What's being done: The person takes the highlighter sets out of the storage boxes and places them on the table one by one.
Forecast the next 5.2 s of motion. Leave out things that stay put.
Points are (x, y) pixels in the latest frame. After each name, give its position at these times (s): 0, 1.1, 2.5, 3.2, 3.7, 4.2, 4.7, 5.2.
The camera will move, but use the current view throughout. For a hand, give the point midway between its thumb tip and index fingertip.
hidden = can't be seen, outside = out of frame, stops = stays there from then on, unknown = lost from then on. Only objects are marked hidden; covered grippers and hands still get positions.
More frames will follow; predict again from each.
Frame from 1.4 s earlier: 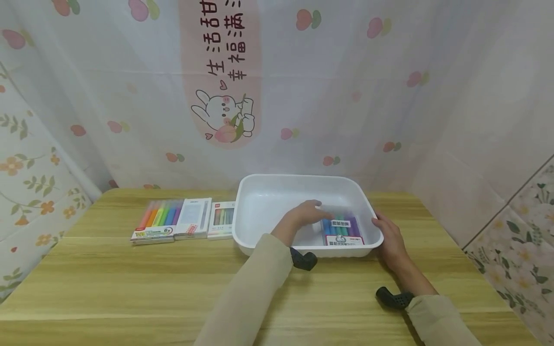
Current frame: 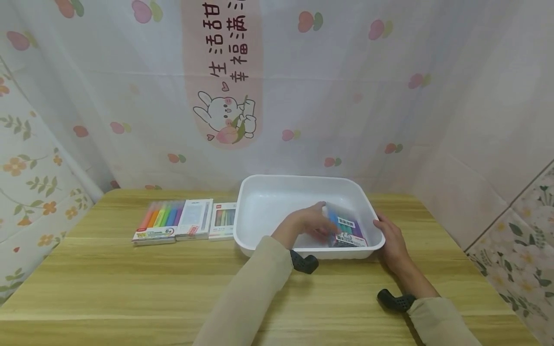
blue, green and purple highlighter set: (345, 226) (345, 226) (323, 207) (298, 200) (264, 189) (252, 186) (218, 174) (194, 176)
left hand: (336, 220) (338, 227) (314, 206) (287, 200) (252, 193) (238, 190) (205, 178) (180, 178)

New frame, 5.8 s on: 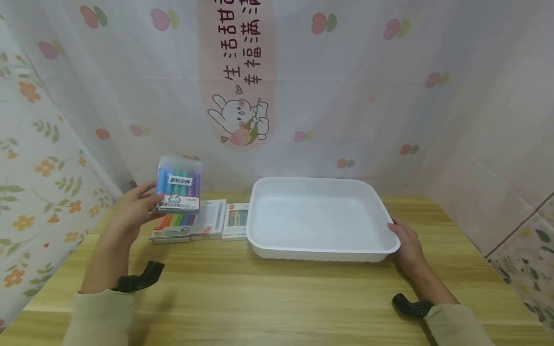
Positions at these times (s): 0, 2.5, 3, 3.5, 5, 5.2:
blue, green and purple highlighter set: (179, 185) hidden hidden (141, 218) stops

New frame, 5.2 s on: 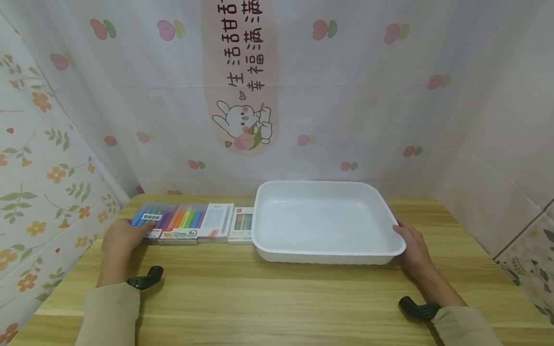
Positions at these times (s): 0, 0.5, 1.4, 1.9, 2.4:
left hand: (143, 227) (142, 228) (137, 220) (141, 214) unknown

